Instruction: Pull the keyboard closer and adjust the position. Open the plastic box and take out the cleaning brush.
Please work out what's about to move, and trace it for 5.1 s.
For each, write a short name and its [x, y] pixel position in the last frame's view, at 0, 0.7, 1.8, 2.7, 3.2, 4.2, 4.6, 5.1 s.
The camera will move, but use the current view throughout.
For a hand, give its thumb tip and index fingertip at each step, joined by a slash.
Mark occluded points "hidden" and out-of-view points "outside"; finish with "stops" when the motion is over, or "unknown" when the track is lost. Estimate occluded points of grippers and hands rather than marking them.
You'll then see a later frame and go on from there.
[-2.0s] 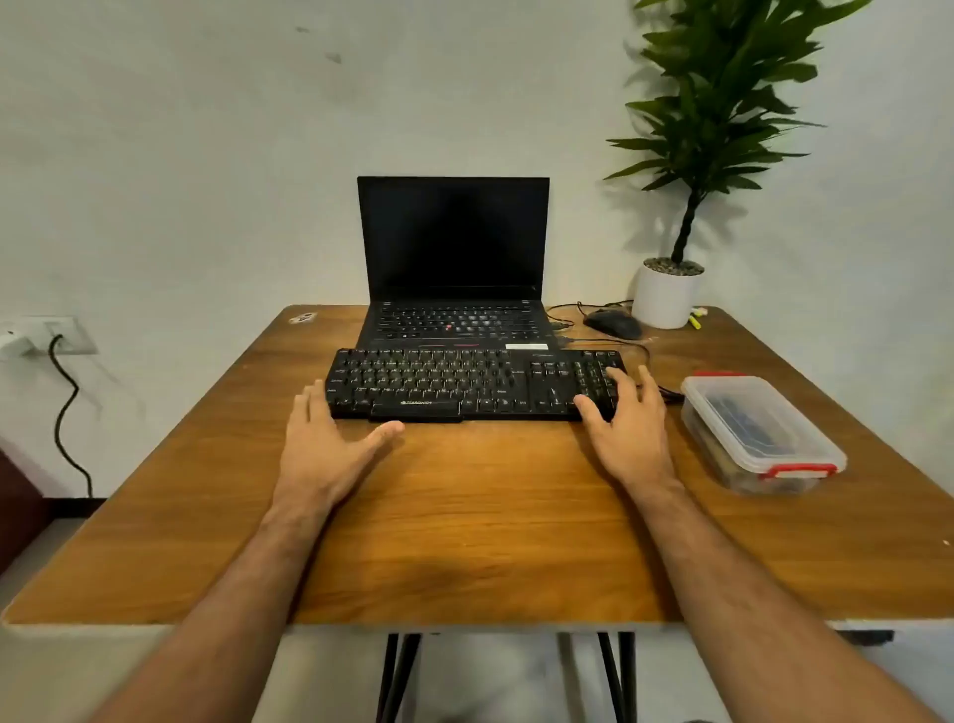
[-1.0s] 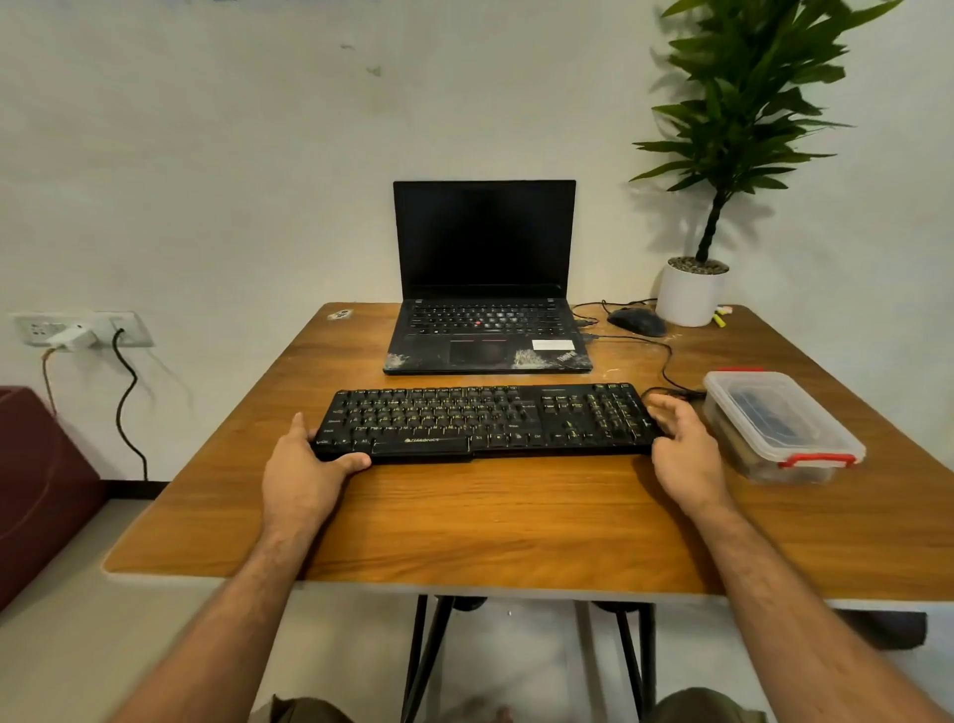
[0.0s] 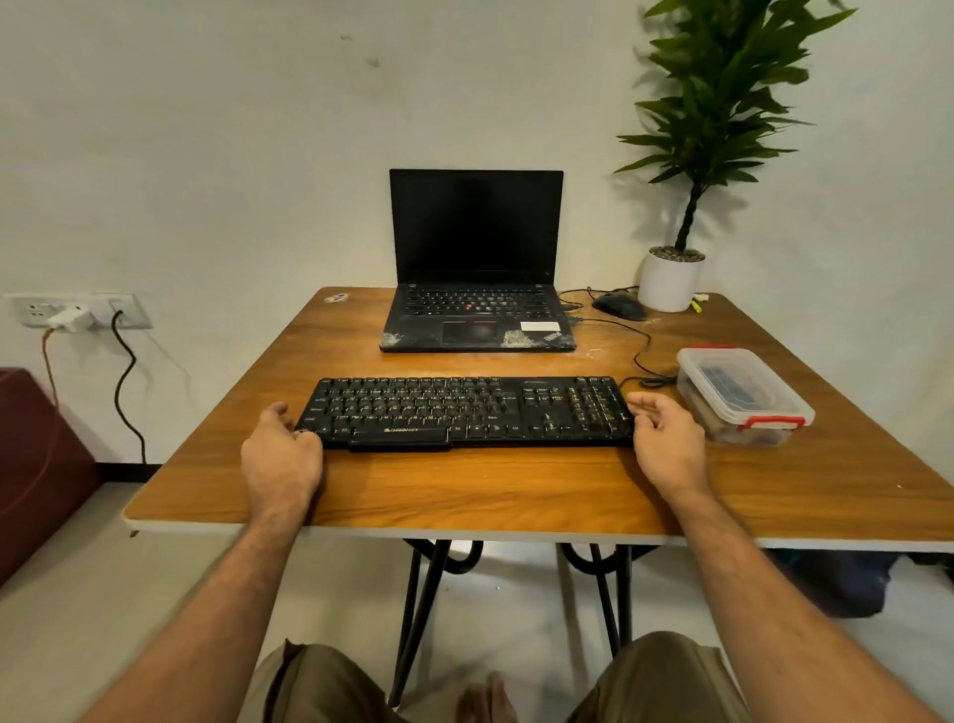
clear plastic box lid: [742, 385] [742, 385] [742, 385] [747, 383] [754, 378] [823, 410] [833, 394] [833, 394]
left hand: [298, 434]/[280, 404] [617, 375]/[625, 366] [715, 340]/[695, 350] [685, 368]/[680, 359] [700, 370]/[686, 349] [710, 372]/[689, 353] [721, 386]/[686, 349] [722, 389]/[705, 359]
right hand: [643, 417]/[633, 392] [765, 400]/[760, 374] [751, 400]/[812, 379] [719, 408]/[764, 382] [734, 400]/[758, 382] [830, 424]/[868, 426] [829, 373]/[829, 368] [721, 382]/[733, 380]

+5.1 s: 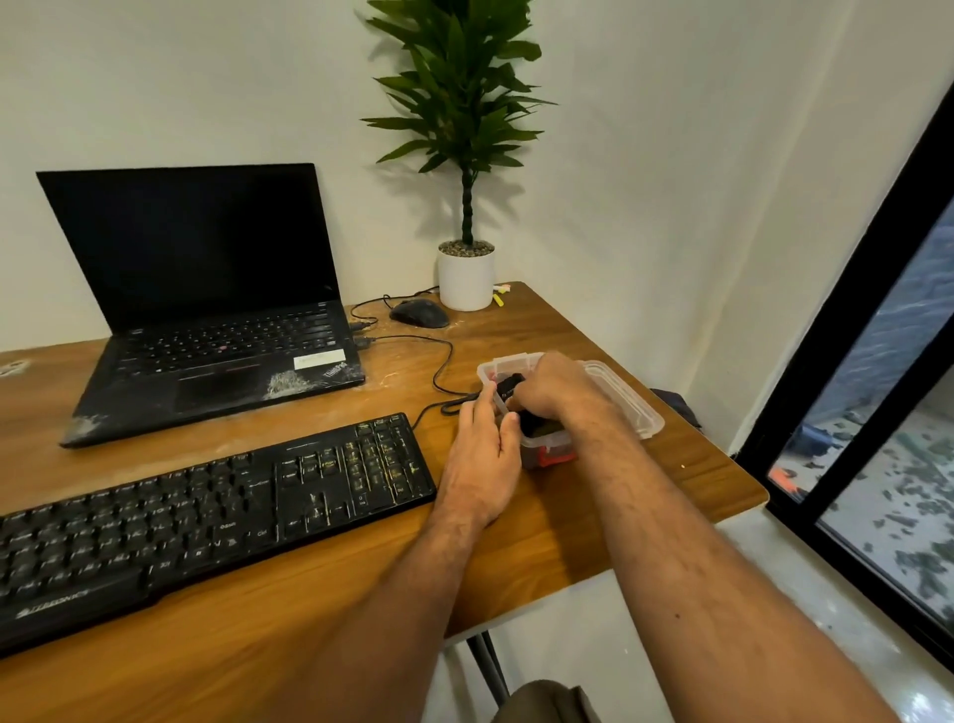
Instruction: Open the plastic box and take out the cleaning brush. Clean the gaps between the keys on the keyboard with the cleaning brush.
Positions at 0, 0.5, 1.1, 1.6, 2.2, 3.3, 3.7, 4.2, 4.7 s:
black cleaning brush: [519, 400] [535, 343] [197, 414] outside outside outside outside outside outside
left hand: [512, 409]/[493, 373] [509, 400]/[479, 358] [161, 451]/[146, 409] outside outside outside outside outside outside
right hand: [512, 398]/[524, 391] [521, 342]/[538, 335] [185, 444]/[182, 416] outside outside outside outside outside outside

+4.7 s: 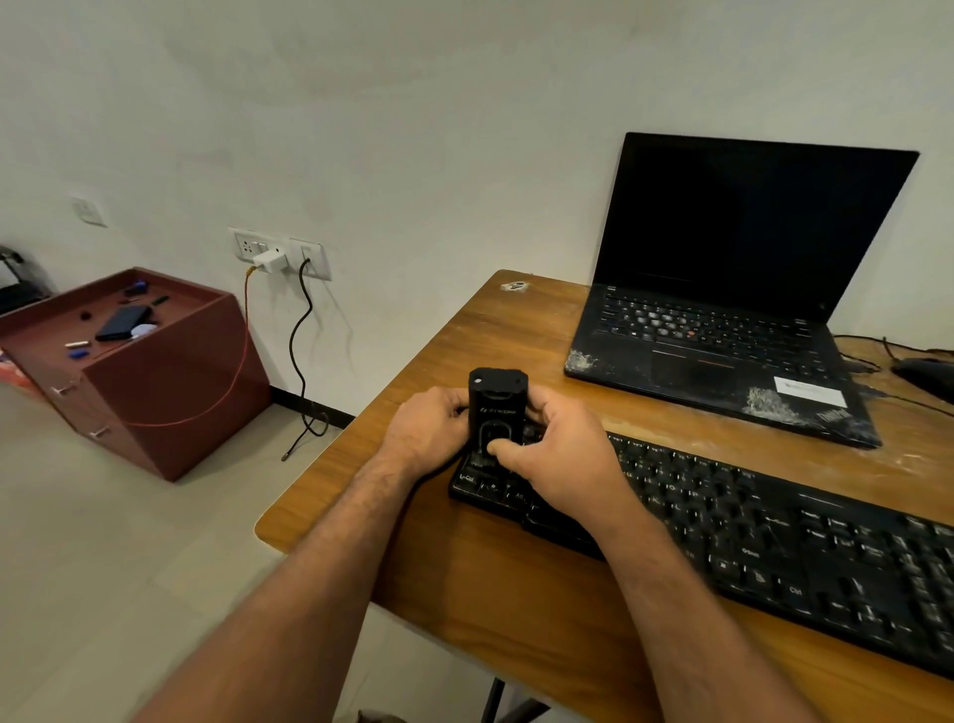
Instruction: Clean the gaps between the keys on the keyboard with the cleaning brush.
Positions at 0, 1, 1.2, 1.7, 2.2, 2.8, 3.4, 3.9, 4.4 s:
black cleaning brush: [496, 414] [473, 435] [487, 432] [516, 403] [532, 376] [543, 382] [554, 374] [532, 391] [526, 389]
left hand: [479, 410]/[479, 427] [482, 419]/[477, 426] [472, 415]/[472, 430] [484, 406]/[501, 405] [486, 405]/[499, 393] [484, 399]/[502, 393] [486, 400]/[505, 390] [489, 400]/[500, 400] [490, 401]/[505, 406]
right hand: [490, 448]/[487, 386] [473, 467]/[463, 409] [485, 467]/[475, 408] [509, 430]/[513, 378] [525, 403]/[527, 358] [535, 412]/[537, 366] [542, 403]/[545, 358] [527, 419]/[523, 364] [522, 419]/[518, 372]

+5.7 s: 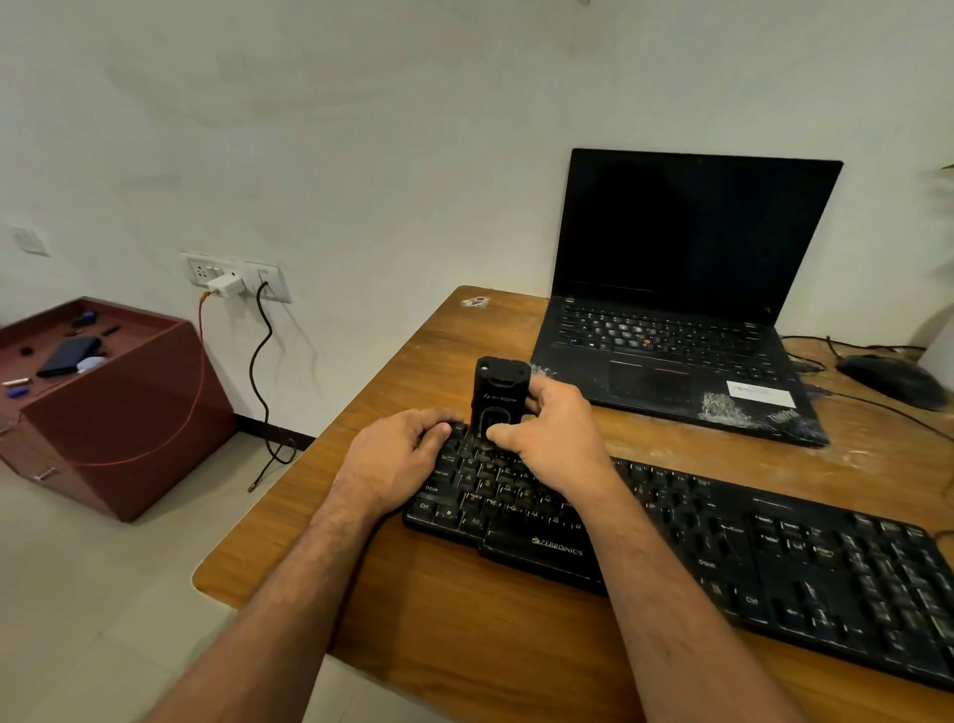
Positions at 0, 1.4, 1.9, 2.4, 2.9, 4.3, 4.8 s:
black cleaning brush: [499, 401] [481, 423] [468, 406] [469, 419] [475, 438] [526, 392] [521, 398]
left hand: [444, 420]/[460, 413] [446, 423]/[459, 435] [444, 423]/[451, 443] [444, 424]/[450, 444] [444, 423]/[449, 445] [445, 419]/[460, 409] [446, 418]/[461, 409]
right hand: [490, 433]/[492, 384] [479, 455]/[473, 407] [461, 440]/[460, 392] [470, 446]/[464, 378] [469, 479]/[462, 418] [521, 422]/[522, 375] [509, 434]/[514, 381]

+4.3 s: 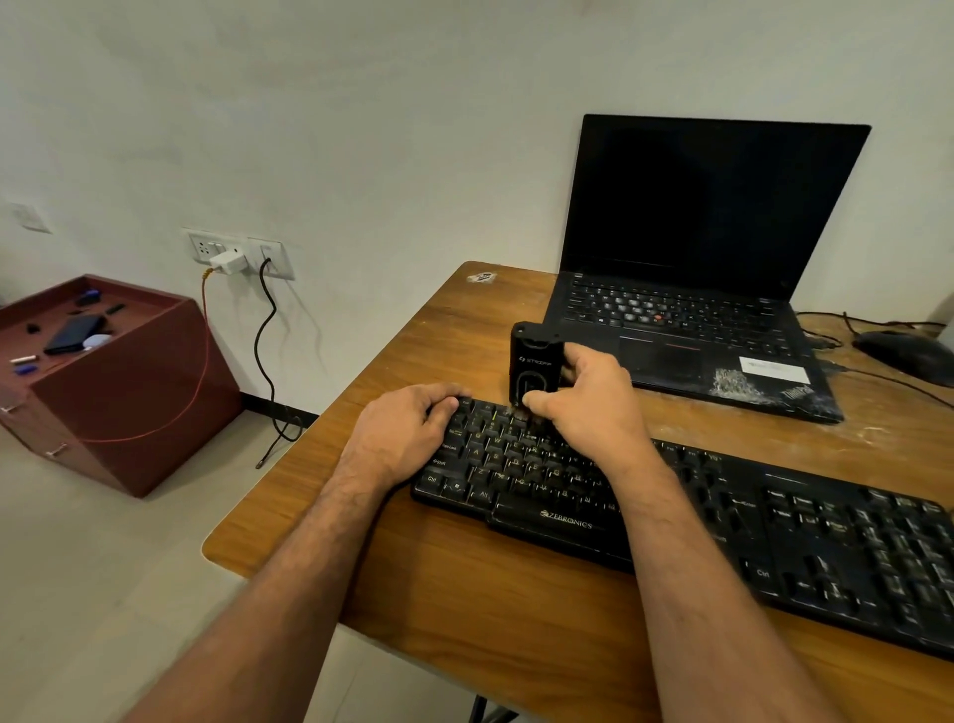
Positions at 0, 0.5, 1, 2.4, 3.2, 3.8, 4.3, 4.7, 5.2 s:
black cleaning brush: [535, 367] [530, 372] [545, 369] [476, 448] [519, 425] [517, 404] [530, 379] [525, 388] [555, 371]
left hand: [452, 393]/[467, 384] [453, 393]/[468, 384] [505, 515]/[462, 373] [497, 548]/[465, 362] [511, 541]/[473, 368] [513, 527]/[472, 362] [514, 544]/[472, 363] [516, 548]/[470, 364] [514, 544]/[481, 374]
right hand: [529, 397]/[531, 349] [517, 409]/[523, 355] [517, 401]/[532, 362] [477, 492]/[459, 438] [511, 459]/[498, 407] [508, 439]/[500, 385] [521, 411]/[518, 363] [515, 424]/[516, 371] [544, 401]/[546, 360]

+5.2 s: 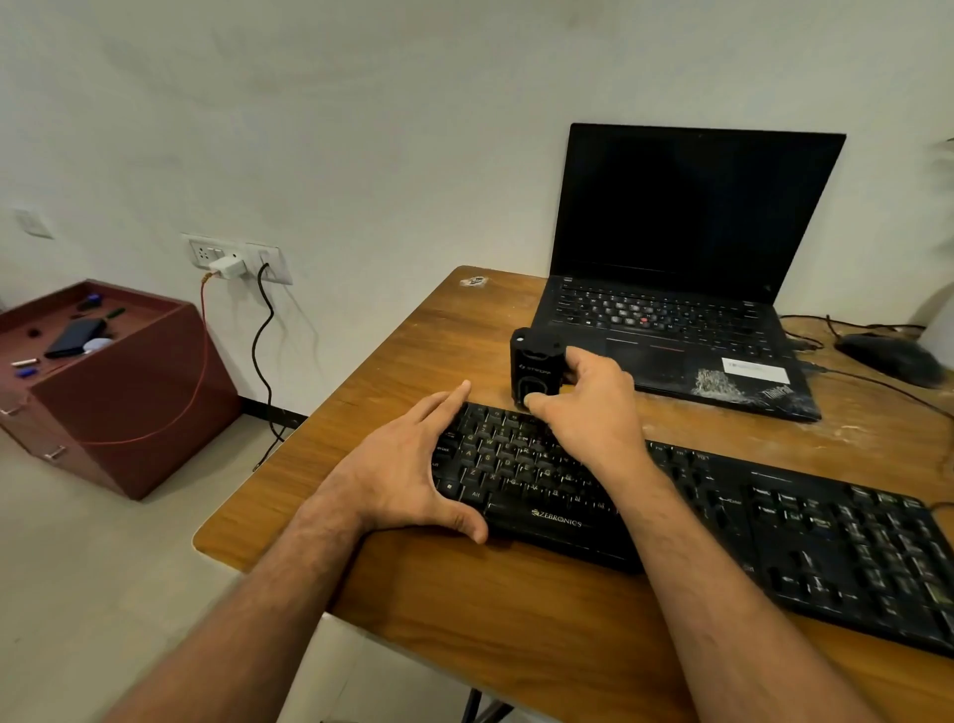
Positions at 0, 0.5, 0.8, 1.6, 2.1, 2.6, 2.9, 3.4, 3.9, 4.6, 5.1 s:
black cleaning brush: [538, 370] [494, 423] [503, 403] [502, 425] [505, 428] [520, 430] [522, 438] [512, 457] [506, 455] [528, 403] [537, 388]
left hand: [494, 535]/[467, 373] [494, 537]/[487, 398] [493, 538]/[482, 389] [497, 526]/[477, 388] [496, 535]/[475, 384] [493, 536]/[470, 381] [494, 535]/[466, 376] [495, 535]/[466, 375] [492, 536]/[465, 374] [497, 523]/[462, 371] [500, 534]/[456, 357]
right hand: [527, 399]/[529, 359] [490, 454]/[479, 399] [495, 437]/[488, 384] [490, 461]/[486, 407] [496, 466]/[489, 405] [514, 474]/[494, 406] [523, 481]/[496, 421] [517, 505]/[487, 451] [514, 507]/[484, 454] [518, 443]/[512, 387] [522, 425]/[523, 374]

